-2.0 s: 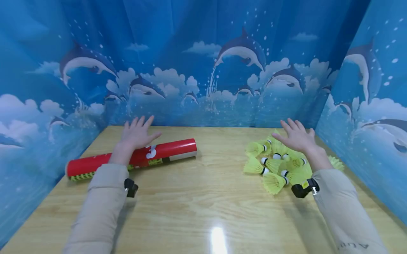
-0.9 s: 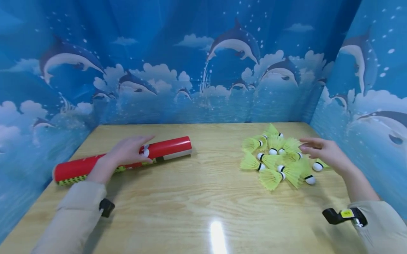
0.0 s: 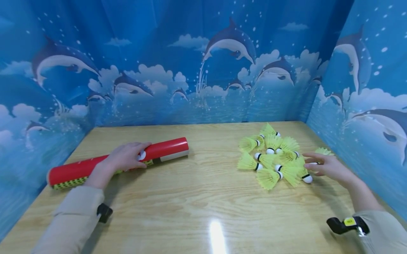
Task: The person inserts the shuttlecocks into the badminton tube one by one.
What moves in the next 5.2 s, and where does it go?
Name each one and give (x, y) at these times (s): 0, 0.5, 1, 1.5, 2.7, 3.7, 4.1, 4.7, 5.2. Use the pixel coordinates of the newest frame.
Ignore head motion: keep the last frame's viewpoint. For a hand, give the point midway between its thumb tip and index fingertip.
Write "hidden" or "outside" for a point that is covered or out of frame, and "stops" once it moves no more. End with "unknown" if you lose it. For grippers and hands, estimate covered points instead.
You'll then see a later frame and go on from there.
red shuttlecock tube: (121, 162) (122, 161) (126, 157) (128, 154) (135, 155) (143, 151) (147, 151) (154, 152) (155, 151)
yellow shuttlecock: (303, 173) (303, 173) (304, 175) (308, 172) (298, 140) (255, 134) (241, 135) (226, 132) (222, 135)
left hand: (147, 156) (148, 157) (150, 154) (149, 150) (156, 152) (161, 149) (167, 149) (171, 152) (173, 151)
right hand: (305, 159) (301, 159) (303, 161) (315, 161) (310, 140) (265, 132) (251, 132) (237, 131) (230, 137)

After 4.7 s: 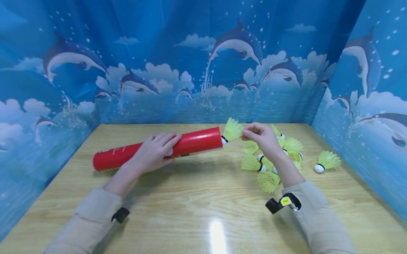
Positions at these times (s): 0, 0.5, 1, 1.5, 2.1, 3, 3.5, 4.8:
yellow shuttlecock: (231, 132) (227, 135) (225, 136) (225, 135) (224, 138) hidden hidden hidden
right hand: (242, 132) (234, 137) (230, 140) (227, 142) (224, 143) (222, 143) (230, 142) (295, 158)

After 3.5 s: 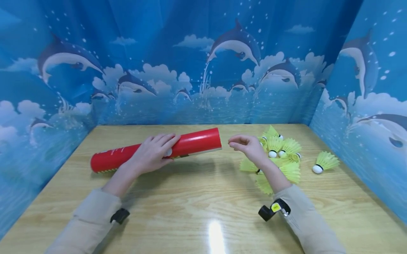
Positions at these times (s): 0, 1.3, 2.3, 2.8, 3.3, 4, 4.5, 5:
yellow shuttlecock: (290, 171) (290, 171) (288, 175) (292, 165) (281, 148) (255, 142) (242, 141) (227, 143)
right hand: (228, 143) (294, 159) (295, 169) (301, 159) (291, 144) (264, 137) (250, 136) (234, 139)

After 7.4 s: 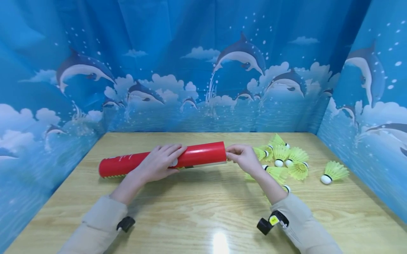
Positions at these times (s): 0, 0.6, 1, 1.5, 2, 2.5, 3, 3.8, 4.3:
yellow shuttlecock: (275, 173) (275, 173) (275, 173) (275, 173) (275, 173) (275, 173) (275, 173) (282, 171) (284, 164)
right hand: (225, 153) (224, 156) (225, 156) (230, 153) (251, 151) (279, 160) (284, 165) (284, 164) (289, 160)

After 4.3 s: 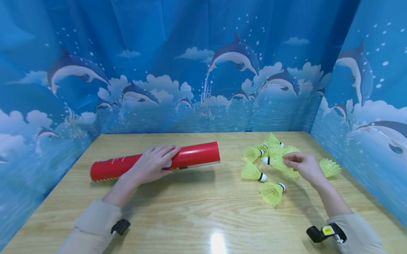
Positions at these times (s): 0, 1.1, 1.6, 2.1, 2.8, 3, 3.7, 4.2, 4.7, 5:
yellow shuttlecock: (277, 162) (255, 153) (238, 151) (227, 152) (224, 155) (223, 154) (223, 153) hidden hidden hidden
right hand: (283, 159) (264, 150) (246, 148) (232, 150) (223, 153) (223, 151) (223, 153) (220, 156) stops

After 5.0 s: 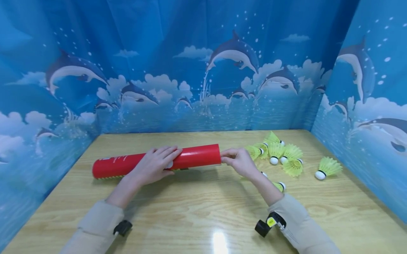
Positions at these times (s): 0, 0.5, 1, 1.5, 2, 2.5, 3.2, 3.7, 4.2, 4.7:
yellow shuttlecock: (278, 188) (278, 188) (278, 188) (278, 188) (278, 188) (271, 192) (267, 192) (274, 186) (270, 186) (255, 174)
right hand: (219, 158) (222, 156) (243, 153) (263, 160) (272, 177) (272, 184) (272, 183) (279, 176) (274, 174) (263, 166)

